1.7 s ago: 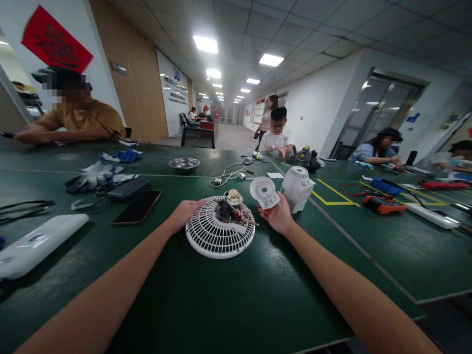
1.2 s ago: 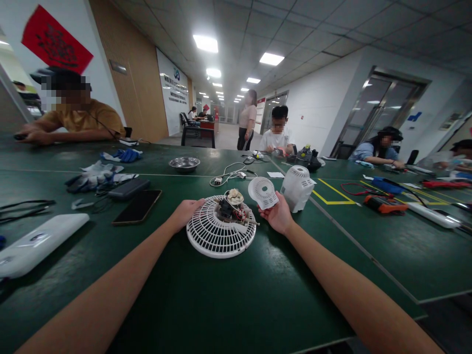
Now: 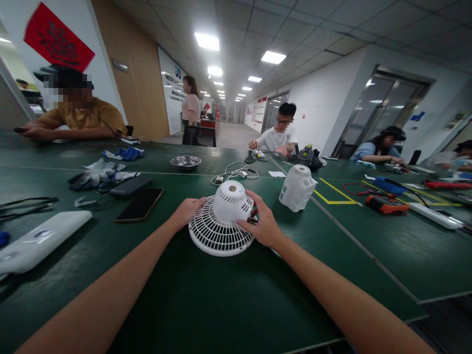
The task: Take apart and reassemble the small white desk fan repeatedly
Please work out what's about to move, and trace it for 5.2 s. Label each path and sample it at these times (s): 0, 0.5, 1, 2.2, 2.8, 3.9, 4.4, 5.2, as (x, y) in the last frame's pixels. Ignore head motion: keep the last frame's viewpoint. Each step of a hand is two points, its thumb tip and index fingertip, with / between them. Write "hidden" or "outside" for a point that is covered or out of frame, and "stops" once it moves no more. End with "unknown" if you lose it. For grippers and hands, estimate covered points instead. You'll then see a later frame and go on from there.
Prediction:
round white fan grille with motor: (221, 229) (222, 233) (222, 238) (226, 234) (229, 237) (229, 237) (229, 237) (230, 212)
white vented motor cover: (233, 202) (236, 203) (236, 206) (237, 206) (236, 205) (237, 206) (244, 201) (250, 191)
left hand: (209, 199)/(207, 208) (216, 203)/(218, 193) (226, 221)/(227, 204) (224, 217)/(227, 194) (231, 230)/(227, 184) (230, 227)/(227, 187) (203, 201)/(206, 205) (207, 198)/(206, 198)
right hand: (240, 221)/(246, 192) (245, 219)/(248, 190) (245, 220)/(246, 191) (240, 225)/(246, 191) (246, 230)/(246, 191) (248, 228)/(245, 192) (264, 206)/(259, 186) (254, 210)/(262, 187)

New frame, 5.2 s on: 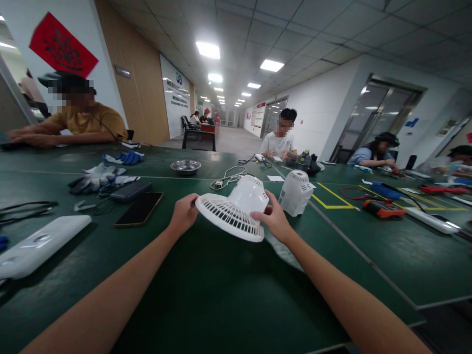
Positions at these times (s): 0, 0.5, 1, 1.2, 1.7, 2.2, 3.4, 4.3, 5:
round white fan grille with motor: (229, 216) (232, 213) (230, 216) (226, 215) (217, 209) stops
white vented motor cover: (249, 196) (251, 207) (265, 201) (269, 199) (268, 205) (268, 205) (285, 205) stops
white vented motor cover: (294, 204) (294, 204) (294, 204) (294, 204) (292, 198) (290, 199) (292, 191) stops
right hand: (253, 214)/(260, 191) (253, 208)/(244, 213) unknown

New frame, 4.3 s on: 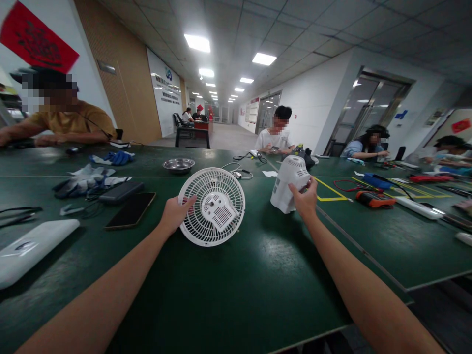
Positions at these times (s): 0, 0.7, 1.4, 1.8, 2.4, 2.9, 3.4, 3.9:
white vented motor cover: (296, 171) (298, 171) (294, 169) (259, 184) (250, 198) stops
right hand: (291, 185)/(308, 175) (295, 184)/(310, 176) (290, 185)/(310, 172) (263, 199)/(275, 181) (259, 201)/(265, 189) (283, 192)/(300, 181) (280, 199)/(295, 190) (288, 192)/(310, 181)

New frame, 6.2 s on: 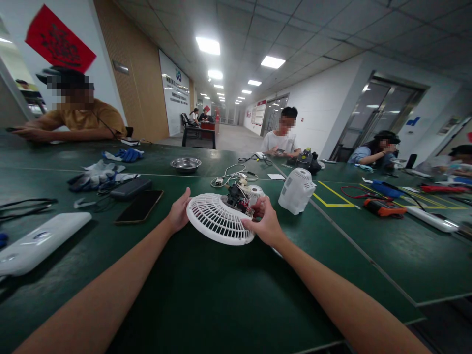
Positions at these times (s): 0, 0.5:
left hand: (192, 187)/(207, 200) (208, 199)/(209, 204)
right hand: (243, 219)/(256, 206) (254, 208)/(258, 193)

